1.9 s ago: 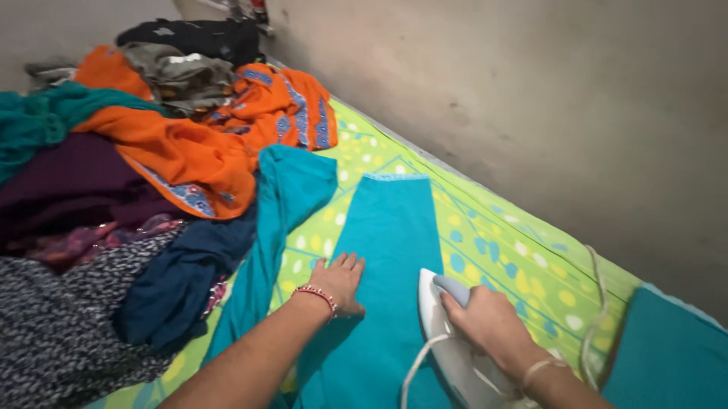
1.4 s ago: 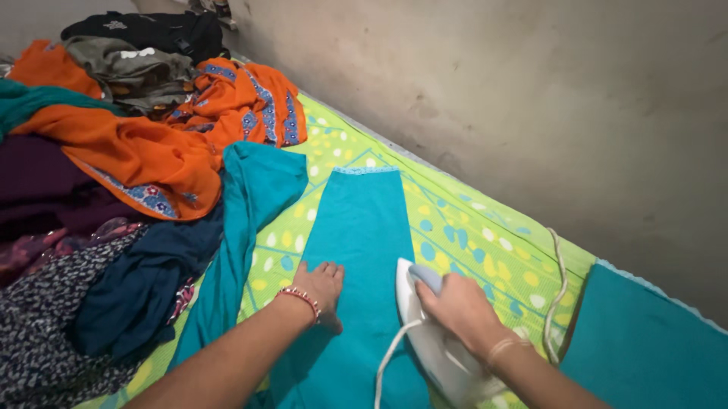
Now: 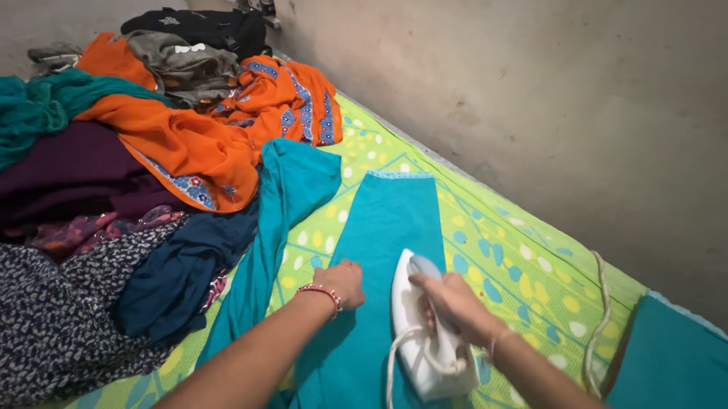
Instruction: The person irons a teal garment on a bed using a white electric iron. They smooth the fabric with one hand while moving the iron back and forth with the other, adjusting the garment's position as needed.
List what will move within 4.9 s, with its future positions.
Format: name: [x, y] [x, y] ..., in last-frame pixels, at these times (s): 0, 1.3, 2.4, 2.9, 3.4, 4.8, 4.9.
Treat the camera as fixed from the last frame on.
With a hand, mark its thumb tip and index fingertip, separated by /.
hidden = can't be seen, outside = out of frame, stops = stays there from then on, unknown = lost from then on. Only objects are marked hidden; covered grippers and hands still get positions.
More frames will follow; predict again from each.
white electric iron: [428, 329] [409, 278] [425, 275] [394, 250] [384, 240] [401, 253] [399, 269]
left hand: [355, 293]/[353, 274] [317, 278]/[315, 274] [408, 259]/[406, 243] [381, 237]/[372, 223] [371, 221]/[361, 210] [326, 240]/[335, 220] [331, 231]/[336, 211]
right hand: [414, 275]/[423, 306] [376, 239]/[393, 236] [405, 338]/[410, 348] [459, 326]/[472, 340] [550, 190]/[558, 192] [388, 229]/[396, 215] [380, 250]/[394, 236]

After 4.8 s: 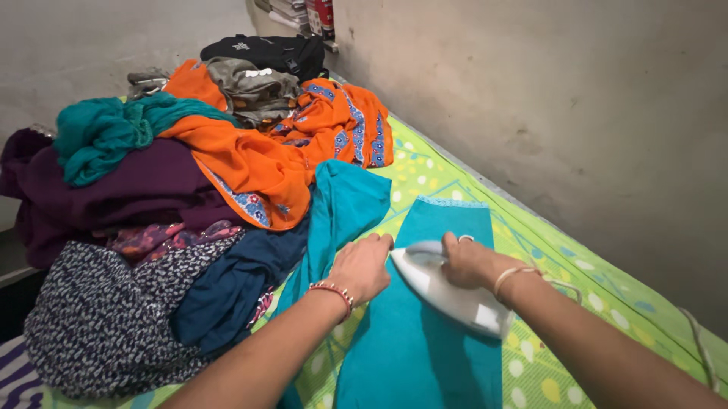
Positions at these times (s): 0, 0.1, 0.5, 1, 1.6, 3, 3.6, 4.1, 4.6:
white electric iron: [453, 290] [451, 307] [437, 360] [463, 303] [428, 350] [490, 255] [503, 266] [484, 241] [472, 229]
left hand: [378, 269]/[387, 250] [383, 261]/[389, 240] [409, 252]/[412, 233] [373, 267]/[379, 248] [396, 251]/[388, 234] [438, 309]/[428, 272] stops
right hand: [441, 264]/[450, 249] [432, 285]/[446, 271] [405, 334]/[426, 318] [446, 281]/[457, 268] [419, 331]/[425, 307] [480, 233]/[488, 232] [485, 228]/[504, 230] [464, 210]/[484, 206] [457, 200]/[475, 193]

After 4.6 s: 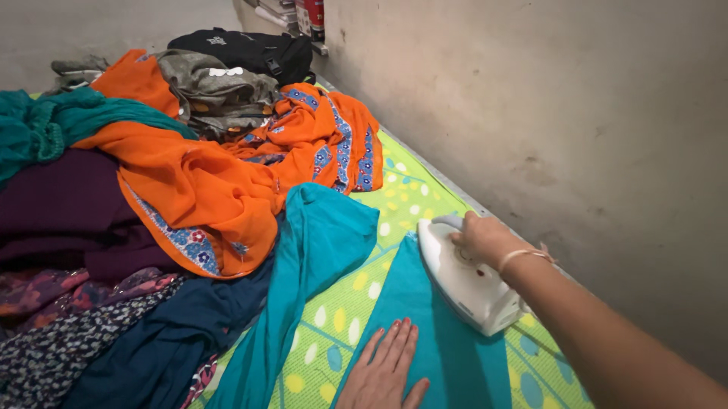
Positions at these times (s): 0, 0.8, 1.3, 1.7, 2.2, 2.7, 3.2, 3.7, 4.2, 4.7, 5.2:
white electric iron: [469, 275] [506, 393] [425, 345] [433, 286] [490, 302] [503, 406] [494, 325] [500, 327] outside outside outside
left hand: [424, 383]/[410, 329] [385, 352]/[361, 314] [364, 362]/[363, 317] [375, 362]/[379, 318] [383, 360]/[378, 315] [388, 370]/[384, 324] [411, 372]/[397, 319] [410, 368]/[395, 317] [362, 394]/[355, 332] outside/[358, 344] [369, 401]/[374, 357]
right hand: [453, 238]/[473, 231] [482, 339]/[507, 334] [404, 293]/[423, 281] [418, 244]/[433, 232] [481, 258]/[497, 247] [489, 363]/[510, 352] [486, 290]/[496, 287] [492, 291]/[507, 285] [496, 370]/[515, 353] outside outside

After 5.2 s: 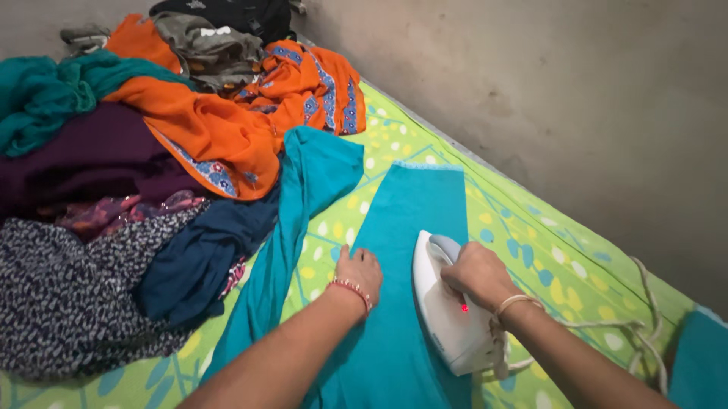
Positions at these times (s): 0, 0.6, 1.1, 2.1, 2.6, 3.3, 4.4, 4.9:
white electric iron: [457, 307] [451, 293] [432, 292] [381, 309] [444, 273] [605, 203] [675, 188] outside
teal trousers with lace cuffs: [394, 307] [394, 307] [394, 307] [394, 307] [394, 307] [437, 237] [415, 225] [440, 227]
left hand: [370, 284]/[372, 256] [360, 323]/[350, 251] [335, 274]/[327, 266] [329, 234]/[317, 246] [381, 267]/[342, 258] [442, 98]/[437, 112] [492, 329]/[509, 330] [562, 309]/[551, 281]
right hand: [455, 282]/[462, 288] [455, 268]/[456, 256] [432, 264]/[434, 254] [392, 291]/[387, 284] [441, 244]/[446, 233] [609, 182]/[622, 190] [690, 168]/[710, 171] outside

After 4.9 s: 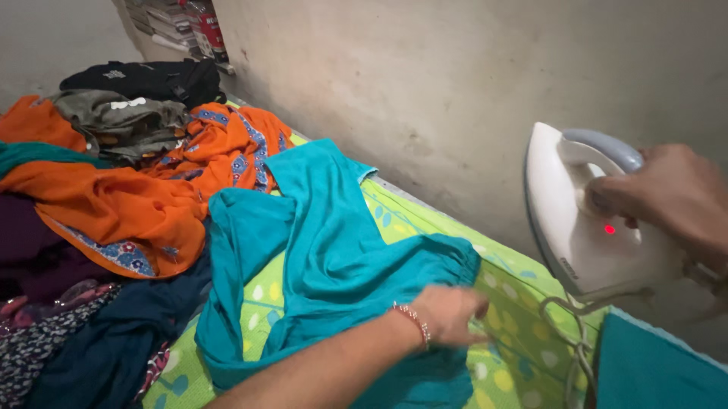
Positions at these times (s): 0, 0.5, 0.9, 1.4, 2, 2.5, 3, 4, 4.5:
white electric iron: [591, 218] [563, 227] [515, 261] [397, 344] [336, 350] [350, 379] [338, 384] [362, 404] [334, 368]
teal trousers with lace cuffs: [347, 284] [371, 308] [356, 332] outside [227, 355] stops
left hand: [486, 344]/[475, 314] outside/[537, 374] [341, 309]/[332, 279] [226, 404]/[231, 384] [264, 341]/[259, 347] [264, 360]/[253, 347] [260, 340]/[255, 333] [271, 378]/[259, 371] [268, 377]/[258, 376]
right hand: [598, 202]/[620, 203] [568, 204]/[580, 199] [508, 235]/[516, 231] [388, 310]/[389, 290] [333, 313]/[335, 306] [375, 372]/[364, 345] [348, 354]/[346, 345] [328, 382]/[354, 365] [289, 332]/[317, 323]

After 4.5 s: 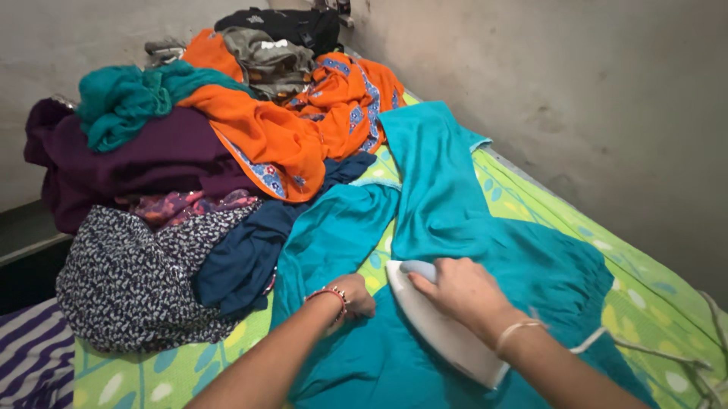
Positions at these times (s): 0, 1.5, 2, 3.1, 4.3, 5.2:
white electric iron: [448, 323] [437, 305] [477, 303] [430, 295] [495, 317] [512, 326]
left hand: [371, 316]/[360, 313] [371, 326]/[357, 317] [370, 326]/[354, 316] [372, 326]/[354, 312] [369, 327]/[358, 305] [387, 287]/[373, 280]
right hand: [411, 278]/[433, 278] [413, 266]/[444, 272] [452, 258]/[481, 269] [405, 266]/[428, 266] [493, 291]/[518, 297] [487, 279]/[501, 282]

